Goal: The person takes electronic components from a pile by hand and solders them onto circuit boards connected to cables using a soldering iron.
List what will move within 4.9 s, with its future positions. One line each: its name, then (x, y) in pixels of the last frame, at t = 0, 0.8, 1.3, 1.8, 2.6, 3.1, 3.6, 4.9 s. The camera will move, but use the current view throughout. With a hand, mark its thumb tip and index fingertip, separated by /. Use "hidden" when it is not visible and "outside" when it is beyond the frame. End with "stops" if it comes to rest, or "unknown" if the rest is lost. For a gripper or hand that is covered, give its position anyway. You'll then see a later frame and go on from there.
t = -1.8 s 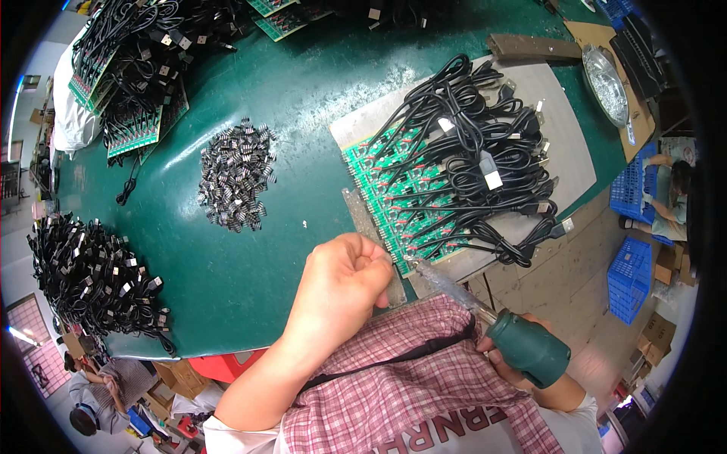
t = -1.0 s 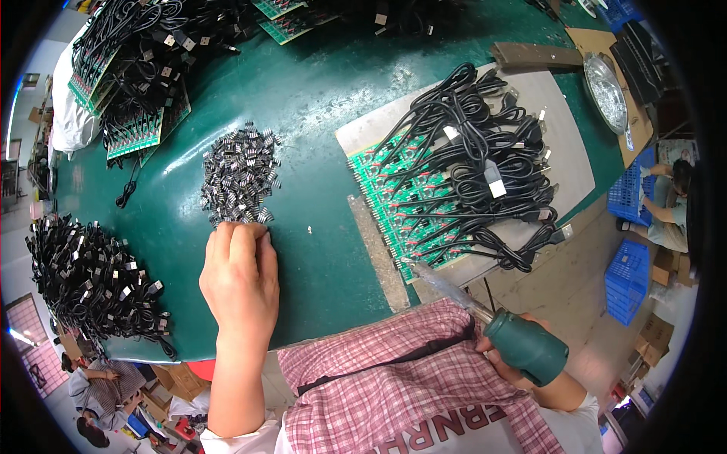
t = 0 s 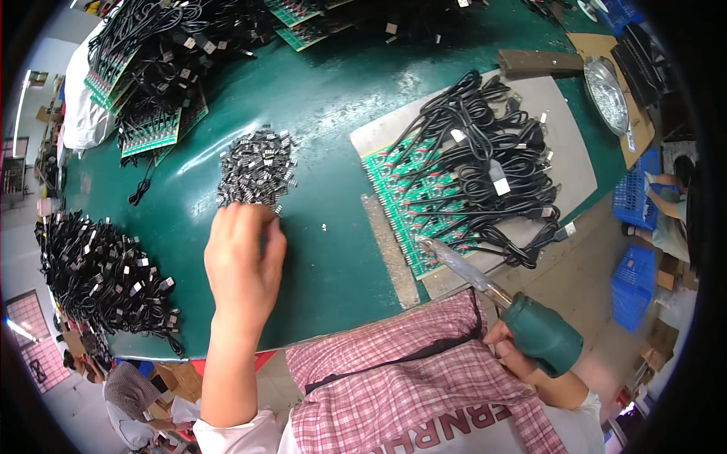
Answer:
green soldering gun: (525, 316) (474, 267) (442, 282) (516, 327) (518, 329) (510, 336) (521, 338) (523, 332)
small black pinned component: hidden (446, 322) (431, 300) (414, 274) stops
left hand: (273, 231)/(271, 224) (440, 321)/(439, 314) (424, 331)/(424, 325) (404, 274)/(405, 283) stops
right hand: (491, 345)/(491, 335) (451, 340)/(449, 314) (443, 346)/(449, 302) (486, 358)/(483, 347) (498, 347)/(494, 345) (496, 352)/(493, 350) (500, 354)/(498, 352) (499, 350)/(498, 346)

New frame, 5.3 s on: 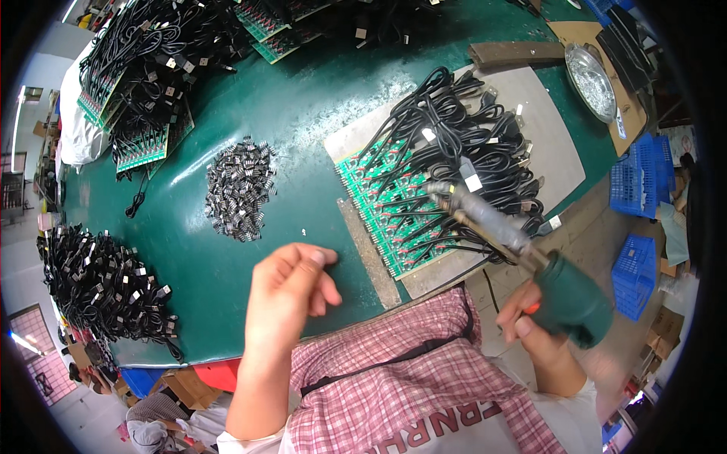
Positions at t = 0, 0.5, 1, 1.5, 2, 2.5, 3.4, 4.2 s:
green soldering gun: (552, 276) (500, 108) (486, 113) (644, 158) (606, 147) (590, 130) (566, 152) (575, 171)
stack of green circuit boards with USB cables: (425, 186) (428, 187) (419, 188) (420, 134) (36, 210) (83, 260) (83, 278) hidden
left hand: (318, 253)/(332, 257) (386, 196)/(388, 190) (386, 200)/(396, 179) (373, 84)/(381, 79) unknown
right hand: (518, 325)/(521, 301) (494, 192)/(464, 154) (480, 181)/(453, 150) (626, 187)/(611, 149) (600, 188)/(588, 152) (579, 180)/(566, 149) (546, 206)/(537, 170) (552, 237)/(540, 202)

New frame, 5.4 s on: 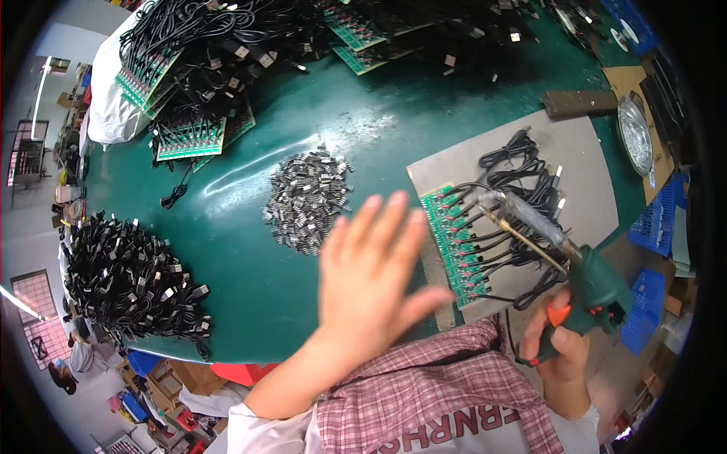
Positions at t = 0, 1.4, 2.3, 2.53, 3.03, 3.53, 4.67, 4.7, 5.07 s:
green soldering gun: (588, 276) (466, 244) (570, 273) (534, 311) (523, 310) (516, 311) (519, 317) (519, 317) (525, 312)
small black pinned component: hidden hidden (412, 259) (413, 213) (419, 210) stops
left hand: (437, 290)/(415, 214) (439, 299)/(441, 295) (407, 266)/(410, 270) (408, 215)/(410, 226) (411, 214)/(414, 227) (411, 215)/(413, 228) (415, 210)/(414, 223) stops
right hand: (560, 335)/(554, 299) (447, 312)/(458, 291) (515, 326)/(517, 292) (495, 345)/(496, 332) (488, 352)/(486, 331) (485, 356)/(488, 328) (493, 334)/(496, 333) (494, 334)/(497, 333) (492, 348)/(488, 334)

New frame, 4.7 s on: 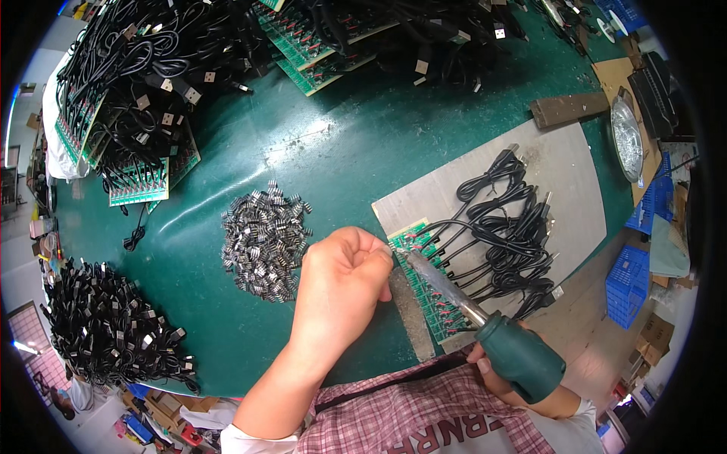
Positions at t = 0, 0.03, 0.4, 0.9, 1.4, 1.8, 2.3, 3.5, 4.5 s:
green soldering gun: (501, 337) (501, 337) (507, 333) (522, 315) (516, 323) (509, 310) (456, 289) (500, 333) (532, 328)
small black pinned component: hidden hidden hidden hidden hidden (355, 339) (432, 349) (393, 255) hidden
left hand: (386, 246)/(386, 260) (386, 247)/(386, 260) (384, 247)/(385, 258) (237, 295)/(240, 288) (287, 302)/(287, 298) (345, 336)/(345, 331) (421, 357)/(422, 347) (384, 260)/(388, 268) (384, 256)/(387, 265)
right hand: (475, 356)/(478, 353) (476, 356)/(479, 353) (474, 369)/(469, 356) (484, 356)/(481, 350) (478, 363)/(479, 351) (467, 360)/(463, 351) (438, 358)/(439, 340) (477, 357)/(475, 350) (489, 360)/(491, 346)

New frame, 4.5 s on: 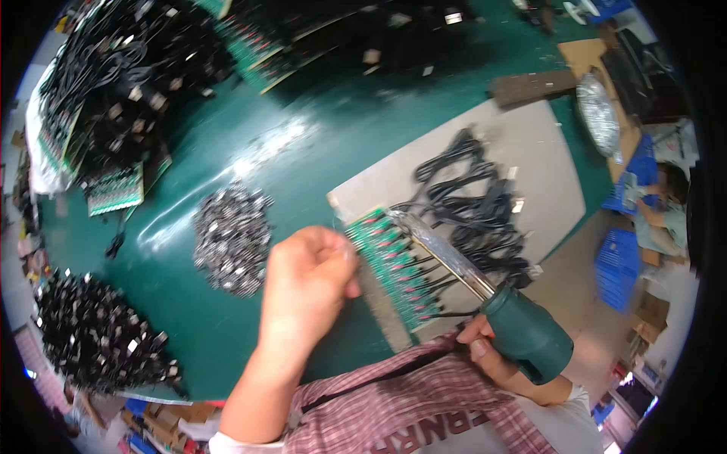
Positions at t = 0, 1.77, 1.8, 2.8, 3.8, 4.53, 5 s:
green soldering gun: (509, 310) (482, 326) (482, 325) (489, 314) (491, 309) (408, 268) (460, 257)
small black pinned component: hidden hidden hidden hidden hidden (393, 337) (375, 291)
left hand: (346, 246)/(351, 256) (347, 250)/(350, 259) (347, 250)/(350, 259) (256, 257)/(267, 256) (255, 282)/(256, 277) (381, 346)/(385, 333) (364, 304)/(363, 299)
right hand: (468, 346)/(467, 331) (458, 348)/(460, 343) (457, 351)/(459, 343) (457, 350)/(453, 341) (456, 352)/(452, 340) (402, 351)/(398, 321) (432, 335)/(431, 321)

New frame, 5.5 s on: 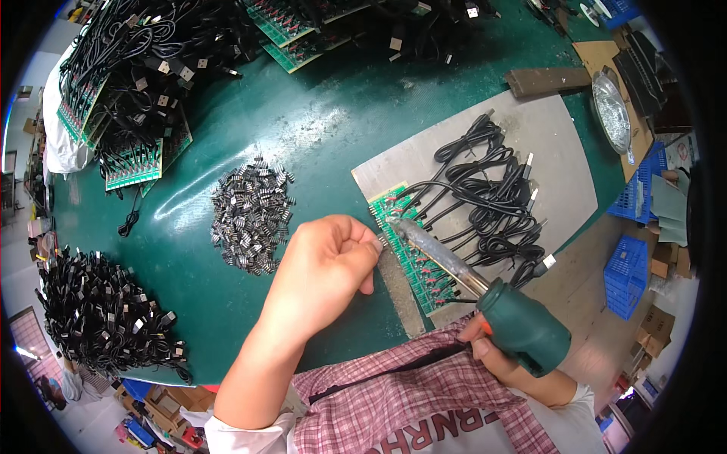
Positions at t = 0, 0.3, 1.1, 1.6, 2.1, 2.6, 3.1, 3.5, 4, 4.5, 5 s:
green soldering gun: (502, 305) (505, 315) (503, 319) (496, 324) (508, 325) (508, 313) (513, 313) (513, 301) (433, 279) (437, 263) (506, 310)
small black pinned component: hidden hidden hidden hidden hidden (301, 266) (301, 266) (354, 297) (418, 331) (421, 324) (385, 248)
left hand: (373, 243)/(374, 254) (373, 242)/(372, 254) (378, 235)/(373, 251) (378, 235)/(373, 251) (374, 239)/(371, 253) (290, 268)/(292, 259) (285, 273)/(286, 267) (295, 274)/(298, 258) (408, 336)/(409, 324) (412, 338)/(411, 328) (383, 244)/(382, 256)
right hand: (472, 346)/(467, 330) (471, 353)/(462, 338) (478, 338)/(476, 334) (476, 340)/(473, 338) (477, 345)/(476, 333) (476, 344)/(474, 327) (475, 347)/(472, 334) (475, 342)/(472, 331) (427, 347)/(427, 311) (425, 350)/(427, 314) (470, 350)/(469, 331)

